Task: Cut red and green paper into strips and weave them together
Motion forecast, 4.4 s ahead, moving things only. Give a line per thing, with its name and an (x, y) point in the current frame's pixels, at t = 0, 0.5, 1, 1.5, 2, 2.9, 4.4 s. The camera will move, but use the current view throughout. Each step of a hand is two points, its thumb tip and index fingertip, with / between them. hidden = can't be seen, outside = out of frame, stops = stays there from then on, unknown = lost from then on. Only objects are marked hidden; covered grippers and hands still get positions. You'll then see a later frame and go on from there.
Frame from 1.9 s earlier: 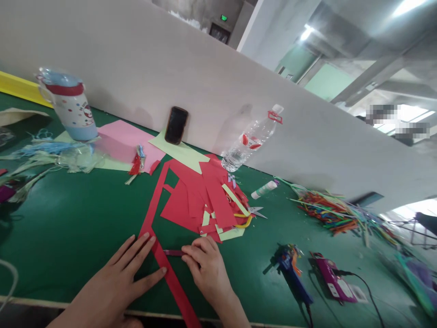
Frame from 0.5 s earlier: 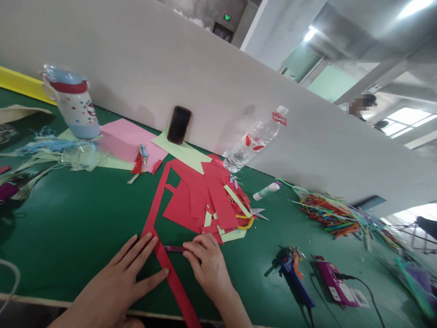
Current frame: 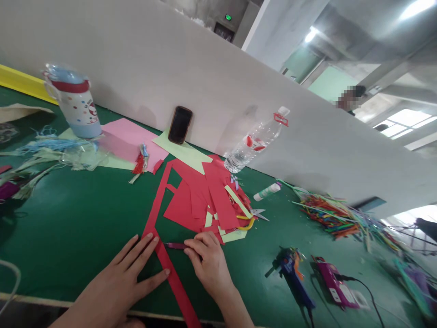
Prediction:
slim craft knife: (177, 245) (175, 244) (173, 243) (174, 241) (174, 238) (178, 225) (204, 229)
long red paper strips: (159, 248) (159, 248) (159, 247) (160, 247) (159, 246) (159, 245) (194, 272)
left hand: outside/(168, 270) outside/(169, 270) (135, 327)/(170, 271) (132, 327)/(169, 271) outside/(170, 272) (133, 326)/(171, 269) (171, 261)/(170, 245)
right hand: (188, 246)/(183, 242) (185, 245)/(181, 242) (184, 243)/(179, 240) (184, 241)/(180, 237) (184, 237)/(179, 234) (188, 228)/(184, 224) (197, 270)/(196, 263)

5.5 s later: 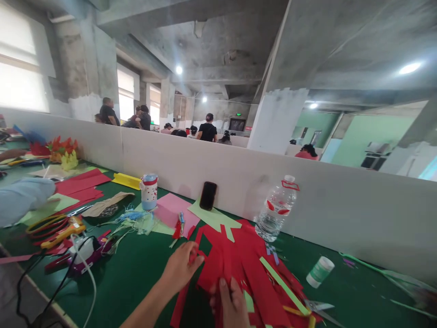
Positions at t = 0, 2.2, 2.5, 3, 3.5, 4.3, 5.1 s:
long red paper strips: (220, 278) (201, 302) (200, 308) (201, 298) (212, 313) (174, 288) (157, 251)
left hand: (201, 256)/(198, 250) (210, 264)/(207, 267) (215, 277)/(213, 270) (220, 284)/(219, 283) (231, 316)/(225, 319) (195, 276)/(186, 290) (168, 247)/(165, 243)
right hand: (220, 274)/(215, 288) (207, 282)/(205, 279) (206, 283)/(201, 275) (223, 276)/(215, 276) (238, 273)/(226, 275) (266, 274)/(261, 272) (252, 272)/(249, 272)

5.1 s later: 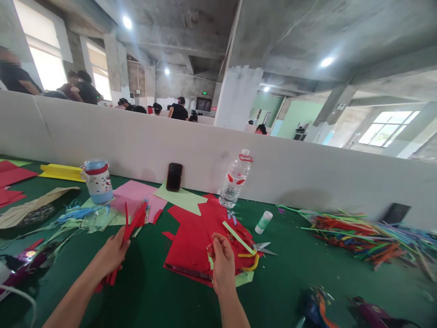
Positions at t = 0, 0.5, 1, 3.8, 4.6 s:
long red paper strips: (123, 241) (128, 243) (134, 247) (140, 230) (140, 230)
black smartphone: (174, 177) (174, 177) (174, 177) (151, 170) (151, 171)
light green paper sheet: (182, 199) (182, 199) (182, 199) (182, 199) (171, 192)
left hand: (132, 235)/(129, 232) (133, 245)/(131, 239) (138, 237)/(139, 225) unknown
right hand: (214, 236)/(213, 236) (212, 237)/(212, 236) (210, 238)/(209, 238) (155, 175)/(157, 176) (172, 186)/(174, 183)

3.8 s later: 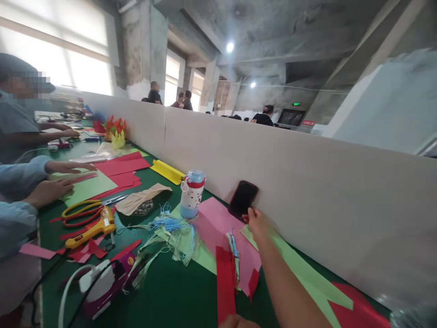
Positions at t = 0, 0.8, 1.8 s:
light green paper sheet: (300, 272) (274, 252) (341, 283)
right hand: (244, 207)/(245, 207) (268, 236)/(271, 231) (365, 302)/(344, 282)

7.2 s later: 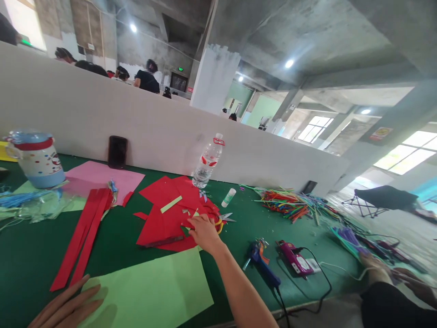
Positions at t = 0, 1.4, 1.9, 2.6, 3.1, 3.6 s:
small red paper scrap: hidden (228, 196) (189, 218) (183, 225) (180, 228) hidden
right hand: (189, 231)/(185, 222) (230, 189)/(226, 191) (193, 219)/(189, 218) (185, 228)/(183, 221) (182, 227)/(179, 228) (196, 226)/(193, 215)

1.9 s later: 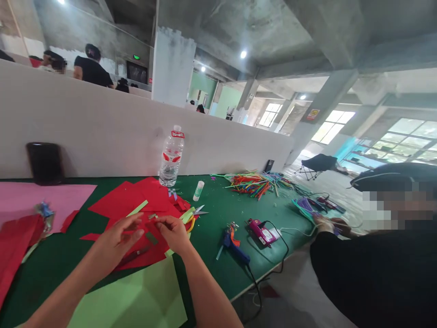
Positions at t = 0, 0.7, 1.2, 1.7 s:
small red paper scrap: (150, 223) (142, 233) (139, 238) hidden
left hand: (143, 227)/(144, 215) (142, 231)/(143, 233) (138, 233)/(136, 237) (136, 236)/(135, 243)
right hand: (156, 223)/(152, 223) (145, 236)/(143, 229) (142, 236)/(139, 238) (158, 231)/(154, 219)

